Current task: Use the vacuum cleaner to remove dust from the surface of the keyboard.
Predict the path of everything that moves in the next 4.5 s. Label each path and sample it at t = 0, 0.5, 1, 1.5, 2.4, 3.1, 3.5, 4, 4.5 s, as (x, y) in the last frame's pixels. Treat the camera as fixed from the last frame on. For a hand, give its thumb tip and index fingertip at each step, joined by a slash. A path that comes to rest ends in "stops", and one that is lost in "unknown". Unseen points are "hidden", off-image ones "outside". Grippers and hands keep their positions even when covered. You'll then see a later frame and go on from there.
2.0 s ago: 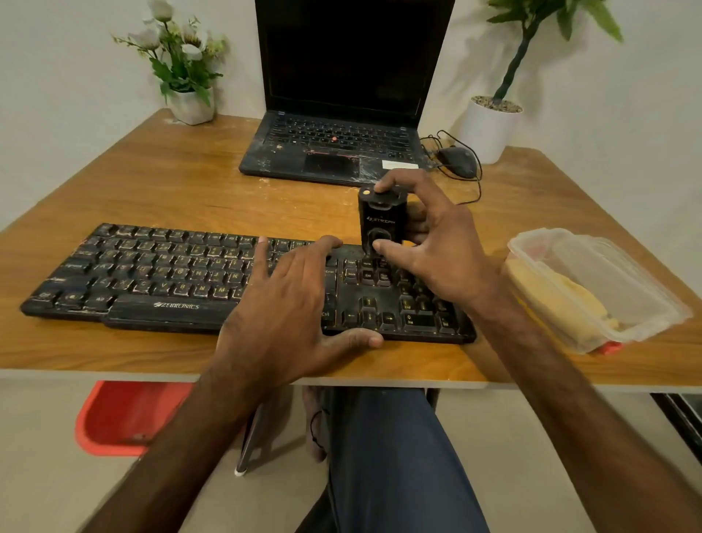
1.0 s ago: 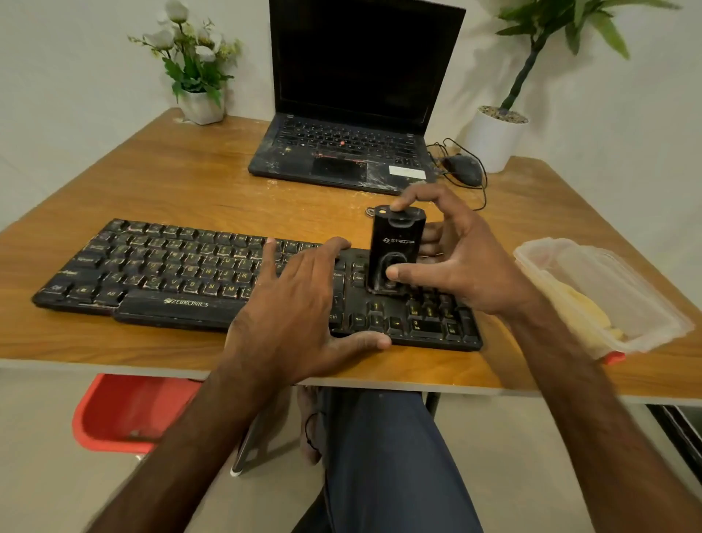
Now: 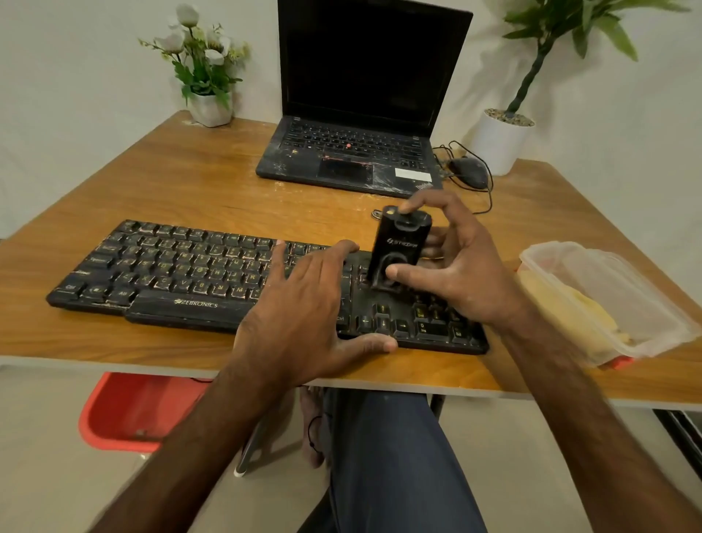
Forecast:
small black handheld vacuum cleaner: (399, 249) (378, 258) (402, 229) (380, 243) (418, 251) (464, 239) (453, 248) (433, 259) (433, 260)
black full-size keyboard: (270, 285) (270, 285) (270, 285) (270, 285) (270, 285) (312, 278) (319, 278) (306, 277) (306, 277)
left hand: (397, 342)/(352, 239) (398, 342)/(347, 233) (399, 343)/(351, 233) (399, 341)/(347, 233) (397, 342)/(350, 236) (439, 314)/(384, 227) (357, 325)/(319, 239) (360, 336)/(327, 243) (362, 332)/(332, 247)
right hand: (392, 271)/(407, 209) (375, 278)/(386, 219) (390, 244)/(418, 186) (370, 262)/(378, 203) (405, 270)/(419, 214) (453, 251)/(505, 207) (437, 265)/(486, 213) (412, 284)/(460, 223) (420, 274)/(465, 215)

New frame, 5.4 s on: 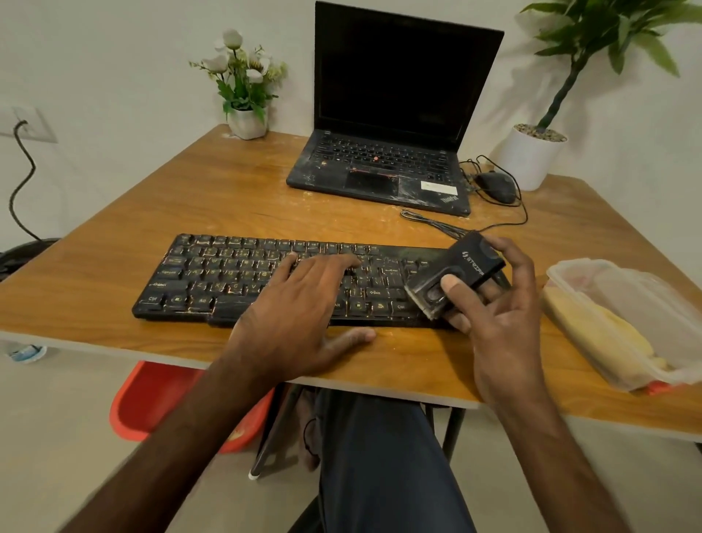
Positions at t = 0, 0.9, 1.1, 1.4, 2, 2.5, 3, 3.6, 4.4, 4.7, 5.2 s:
small black handheld vacuum cleaner: (454, 274) (407, 314) (420, 304) (437, 308) (420, 298) (423, 273) (415, 278) (402, 275) (394, 271) (404, 267) (385, 275)
right hand: (450, 281)/(489, 235) (395, 338)/(412, 281) (402, 333)/(425, 276) (422, 336)/(450, 280) (406, 326)/(427, 269) (412, 295)/(421, 234) (403, 303)/(409, 241) (391, 297)/(400, 234) (386, 290)/(389, 230) (392, 290)/(395, 229) (377, 297)/(379, 235)

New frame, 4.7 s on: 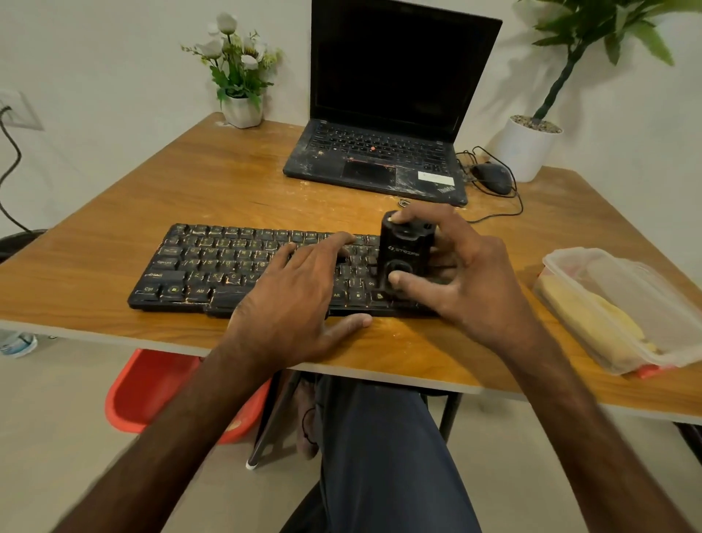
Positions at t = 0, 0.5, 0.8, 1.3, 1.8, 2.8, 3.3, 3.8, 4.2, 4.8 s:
small black handheld vacuum cleaner: (405, 254) (386, 262) (390, 275) (432, 262) (392, 286) (396, 288) (426, 259) (406, 275) (419, 263) (415, 268)
right hand: (392, 277)/(397, 215) (378, 284)/(380, 222) (384, 299)/(389, 234) (416, 285)/(436, 225) (382, 311)/(393, 246) (389, 312)/(400, 248) (411, 281)/(431, 223) (394, 298)/(405, 238) (405, 284)/(423, 225) (401, 290)/(417, 228)

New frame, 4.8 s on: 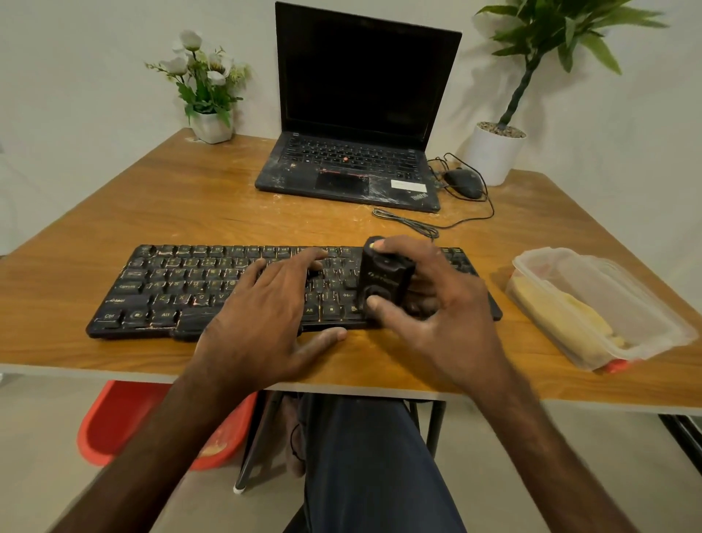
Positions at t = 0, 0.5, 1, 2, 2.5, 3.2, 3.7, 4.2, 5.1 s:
small black handheld vacuum cleaner: (384, 278) (380, 277) (360, 298) (390, 252) (377, 244) (384, 231) (365, 229) (359, 224) (356, 225)
right hand: (372, 301)/(383, 239) (368, 300)/(374, 239) (354, 322)/(357, 257) (379, 272)/(400, 209) (366, 262)/(375, 201) (373, 248)/(387, 190) (356, 244)/(362, 186) (352, 239)/(356, 182) (350, 240)/(351, 182)

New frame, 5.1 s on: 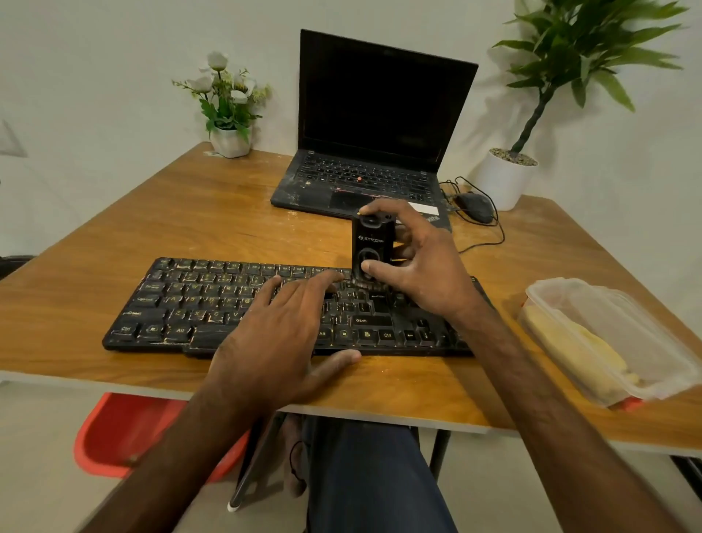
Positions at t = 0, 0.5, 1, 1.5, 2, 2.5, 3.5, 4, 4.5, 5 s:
small black handheld vacuum cleaner: (372, 248) (373, 242) (368, 249) (371, 246) (368, 271) (389, 256) (359, 293) (376, 279) (385, 275) (381, 286)
right hand: (365, 263)/(370, 206) (363, 257)/(374, 203) (362, 264)/(365, 207) (362, 262)/(368, 207) (364, 286)/(370, 229) (377, 273)/(390, 218) (355, 312)/(361, 252) (366, 301)/(375, 242) (374, 294)/(386, 235) (370, 308)/(378, 249)

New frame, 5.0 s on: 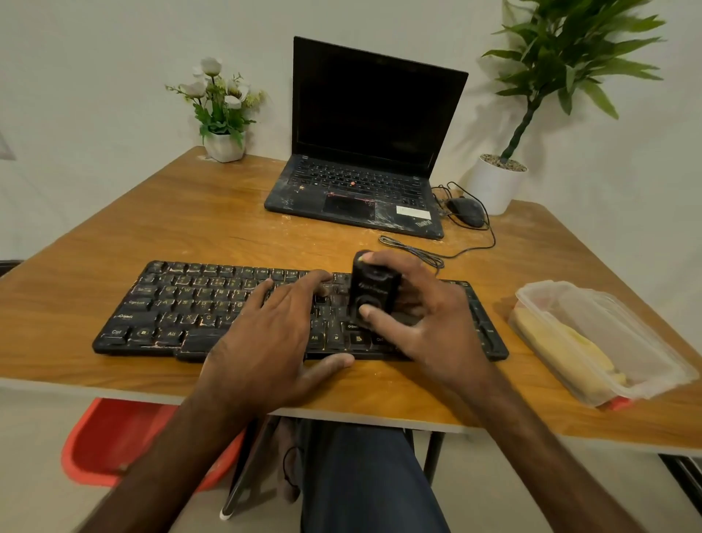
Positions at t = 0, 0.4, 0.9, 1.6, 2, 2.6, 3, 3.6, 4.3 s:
small black handheld vacuum cleaner: (373, 289) (374, 284) (378, 280) (379, 306) (349, 282) (354, 266) (348, 258) (317, 247) (338, 248)
left hand: (357, 358)/(327, 271) (356, 360)/(324, 275) (356, 358)/(324, 271) (356, 360)/(326, 273) (362, 356)/(322, 272) (359, 347)/(304, 266) (359, 340)/(305, 262) (350, 321)/(297, 262) (336, 302)/(287, 265)
right hand: (363, 310)/(370, 252) (363, 307)/(375, 247) (365, 300)/(377, 243) (372, 324)/(382, 265) (342, 301)/(348, 245) (346, 283)/(354, 228) (341, 274)/(347, 221) (310, 261)/(314, 210) (328, 259)/(336, 209)

